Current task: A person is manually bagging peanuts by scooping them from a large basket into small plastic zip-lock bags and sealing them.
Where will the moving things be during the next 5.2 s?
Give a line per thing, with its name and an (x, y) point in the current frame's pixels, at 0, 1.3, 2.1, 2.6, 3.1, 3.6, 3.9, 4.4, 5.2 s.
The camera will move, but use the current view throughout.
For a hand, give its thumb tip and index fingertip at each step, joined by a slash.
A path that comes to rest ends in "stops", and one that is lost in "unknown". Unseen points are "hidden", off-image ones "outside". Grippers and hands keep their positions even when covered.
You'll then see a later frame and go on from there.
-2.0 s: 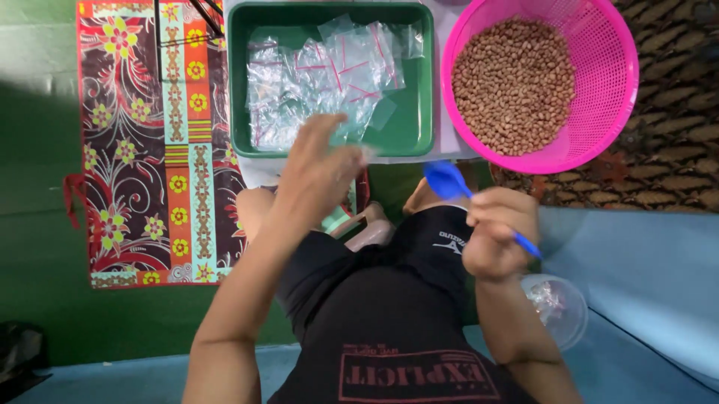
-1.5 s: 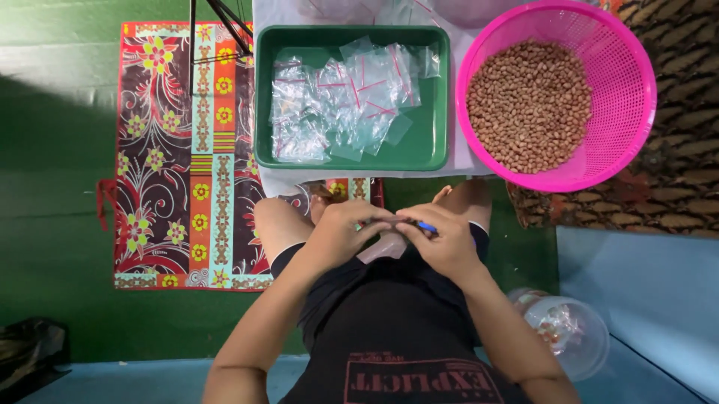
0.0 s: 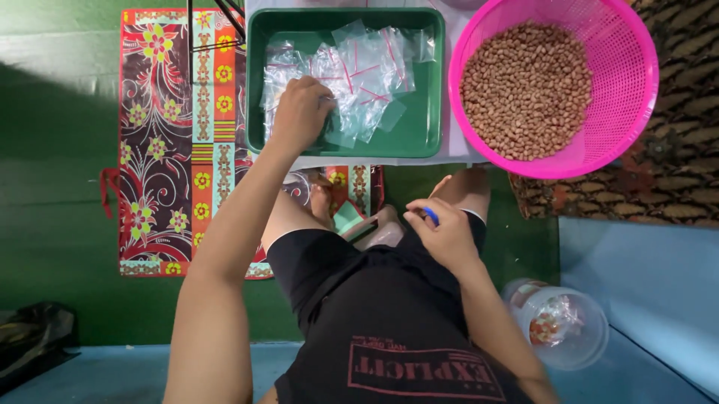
blue plastic scoop: (430, 215) (411, 212) (439, 228) (530, 150) (524, 116) (531, 117) (538, 116) (494, 122) (409, 153)
small clear zip-lock bag: (331, 110) (389, 202) (382, 224) (355, 185) (354, 193) (360, 198) (359, 196) (344, 128) (349, 122)
left hand: (330, 104)/(330, 100) (379, 221)/(377, 215) (381, 237)/(377, 226) (345, 197)/(348, 185) (346, 203)/(346, 193) (351, 209)/(356, 199) (349, 208)/(353, 197) (339, 130)/(337, 117) (341, 131)/(340, 124)
right hand: (409, 217)/(410, 208) (373, 222)/(390, 215) (394, 224)/(403, 230) (628, 160)/(577, 151) (531, 135)/(533, 121) (549, 135)/(549, 123) (559, 136)/(560, 124) (529, 148)/(528, 132) (426, 217)/(429, 187)

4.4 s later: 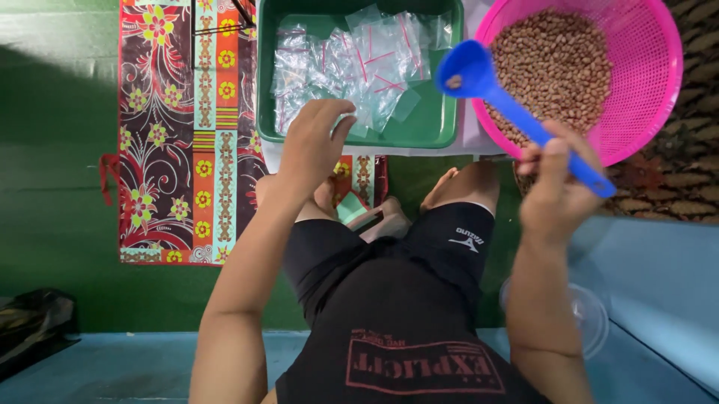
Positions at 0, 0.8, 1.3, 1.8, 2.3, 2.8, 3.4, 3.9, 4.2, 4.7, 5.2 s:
blue plastic scoop: (517, 114) (429, 146) (432, 206) (430, 211) (459, 201) (444, 204) (441, 205) (413, 207) (436, 206) (424, 203) (445, 221)
small clear zip-lock bag: (357, 119) (363, 112) (393, 203) (390, 205) outside hidden hidden hidden hidden hidden hidden
small clear zip-lock bag: hidden hidden hidden hidden hidden hidden (365, 119) (380, 212) (388, 198) (382, 199) (396, 218)
left hand: (351, 121)/(351, 107) (354, 122)/(353, 114) (390, 204)/(392, 185) (389, 201)/(388, 199) outside (365, 107)/(352, 92) (358, 121)/(357, 112) (375, 212)/(376, 199) (372, 204)/(373, 200) (387, 219)/(383, 211) (389, 234)/(384, 229)
right hand: (553, 142)/(553, 126) (446, 214)/(448, 183) (397, 200)/(395, 196) (394, 199)/(396, 200) (427, 203)/(430, 185) (416, 206)/(417, 196) (411, 209)/(412, 197) (389, 208)/(383, 204) (393, 199)/(409, 195) (389, 211)/(391, 206) (408, 220)/(414, 219)

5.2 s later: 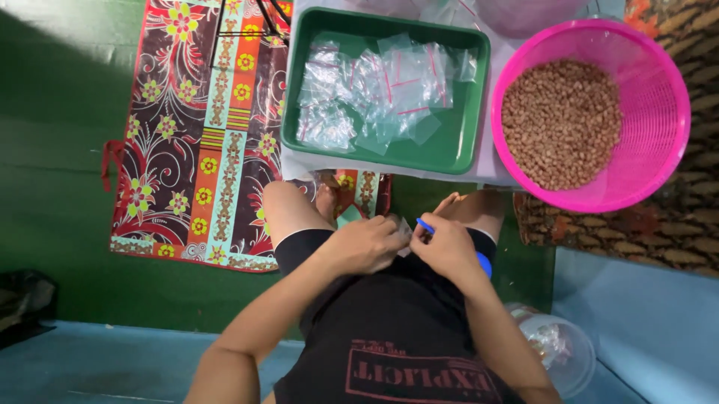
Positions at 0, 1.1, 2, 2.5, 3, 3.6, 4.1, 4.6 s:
blue plastic scoop: (452, 244) (582, 145) (588, 146) (457, 146) (436, 157) (443, 213) (438, 224) (469, 208)
small clear zip-lock bag: (404, 236) (374, 192) (379, 165) (382, 128) (377, 126) (403, 211) (403, 223) hidden
left hand: (397, 251)/(393, 246) (364, 200)/(372, 189) (371, 172)/(372, 165) (384, 134)/(370, 115) (378, 134)/(367, 117) (401, 219)/(405, 195) (395, 221)/(400, 216) (402, 9)/(397, 27)
right hand: (416, 238)/(421, 238) (591, 169)/(596, 154) (619, 178)/(616, 161) (485, 183)/(479, 162) (453, 221)/(449, 195) (418, 209)/(413, 208) (413, 223)/(411, 218) (434, 207)/(442, 192)

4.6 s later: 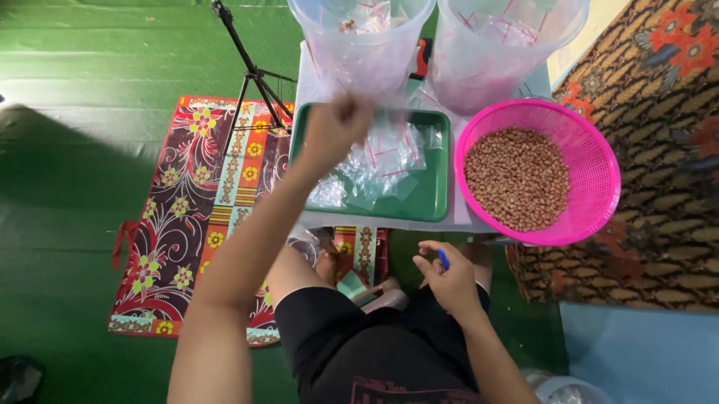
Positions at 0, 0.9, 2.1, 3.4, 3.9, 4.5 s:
blue plastic scoop: (443, 259) (420, 274) (404, 290) (414, 271) (428, 285) (484, 259)
small clear zip-lock bag: hidden (359, 193) (372, 253) (384, 281) (386, 272) (366, 262)
left hand: (372, 108)/(370, 119) (357, 186)/(356, 176) (343, 251)/(356, 253) (379, 280)/(377, 279) (375, 281)/(381, 281) (357, 266)/(362, 261)
right hand: (413, 260)/(418, 247) (400, 279)/(401, 268) (389, 258)/(392, 255) (390, 281)/(391, 278) (394, 283)/(399, 283) (544, 247)/(505, 232)

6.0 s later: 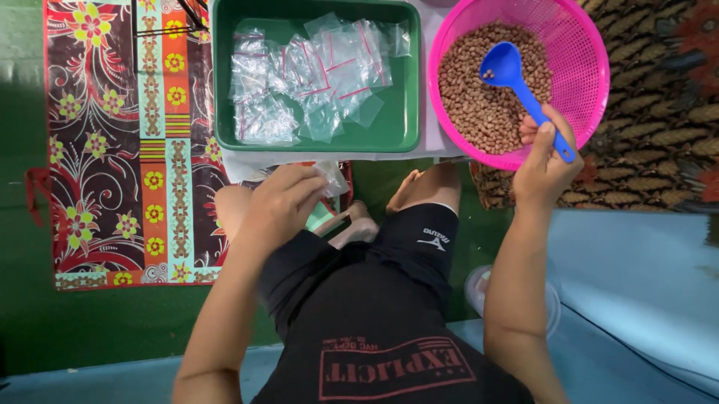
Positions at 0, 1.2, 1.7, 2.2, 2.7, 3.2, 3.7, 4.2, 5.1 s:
blue plastic scoop: (526, 97) (418, 144) (405, 197) (392, 209) (426, 189) (439, 199) (404, 200) (412, 224) (404, 209)
small clear zip-lock bag: (331, 180) (343, 105) (366, 204) (359, 213) hidden hidden hidden hidden hidden
small clear zip-lock bag: hidden hidden hidden hidden hidden hidden (322, 114) (368, 183) (369, 210)
left hand: (327, 184)/(326, 182) (330, 120)/(330, 113) (363, 208)/(367, 184) (353, 214)/(358, 208) (332, 59)/(332, 61) (324, 105)/(312, 69) (320, 108)/(307, 102) (362, 177)/(365, 179) (365, 210)/(366, 198)
right hand: (550, 124)/(543, 107) (450, 216)/(438, 180) (376, 202)/(374, 201) (372, 214)/(366, 209) (396, 195)/(401, 184) (412, 204)/(413, 196) (382, 211)/(381, 201) (384, 204)/(387, 170) (367, 209)/(371, 199)

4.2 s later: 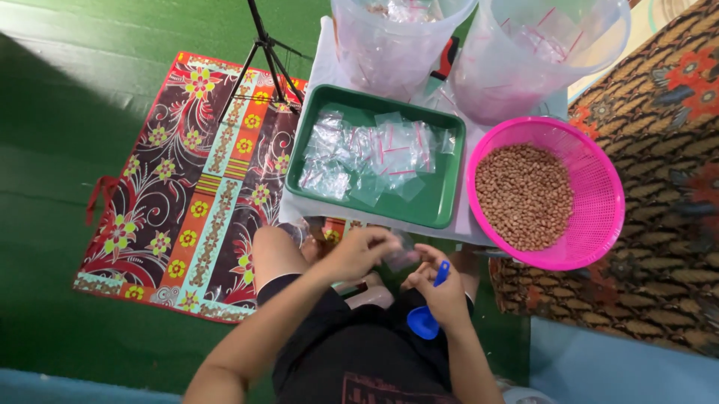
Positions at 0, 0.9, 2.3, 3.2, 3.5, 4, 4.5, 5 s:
blue plastic scoop: (431, 301) (426, 284) (416, 276) (502, 262) (544, 214) (541, 215) (546, 215) (548, 215)
small clear zip-lock bag: (400, 252) (395, 277) (387, 265) (383, 247) (378, 229) (372, 212) stops
left hand: (397, 246)/(398, 249) (392, 276)/(395, 265) (387, 276)/(387, 274) (369, 262)/(373, 250) (368, 244)/(370, 235) (361, 227)/(360, 221) stops
right hand: (409, 275)/(417, 247) (393, 276)/(398, 268) (393, 273)/(393, 271) (579, 271)/(546, 260) (550, 233)/(554, 222) (561, 235)/(555, 224) (565, 238)/(561, 225) (565, 239)/(562, 227)

